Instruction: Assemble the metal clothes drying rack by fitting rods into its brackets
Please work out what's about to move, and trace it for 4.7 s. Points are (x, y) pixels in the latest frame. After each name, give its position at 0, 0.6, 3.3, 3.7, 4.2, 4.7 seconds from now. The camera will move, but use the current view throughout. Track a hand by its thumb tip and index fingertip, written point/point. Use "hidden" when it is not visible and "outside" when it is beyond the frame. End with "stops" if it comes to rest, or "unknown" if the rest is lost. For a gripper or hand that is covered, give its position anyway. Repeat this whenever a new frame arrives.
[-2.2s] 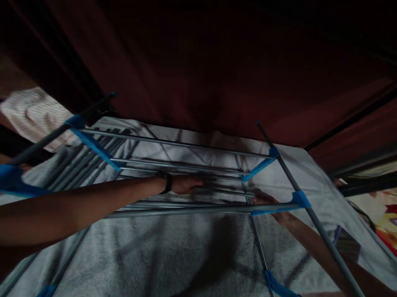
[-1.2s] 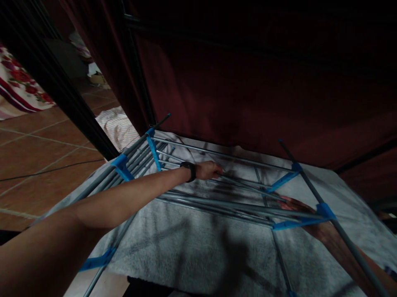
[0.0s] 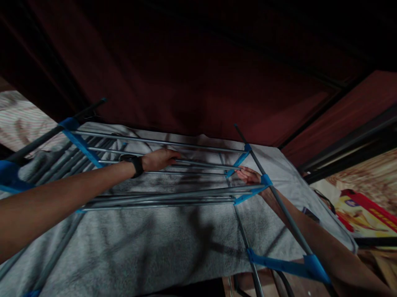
thin gray metal rod: (169, 159) (165, 157) stops
left hand: (175, 162)/(179, 164) (176, 161)/(177, 163) (236, 166)/(233, 168) (232, 167)/(233, 167) (237, 165)/(232, 167) (236, 166)/(232, 167)
right hand: (241, 171)/(242, 169) (235, 169)/(237, 160) unknown

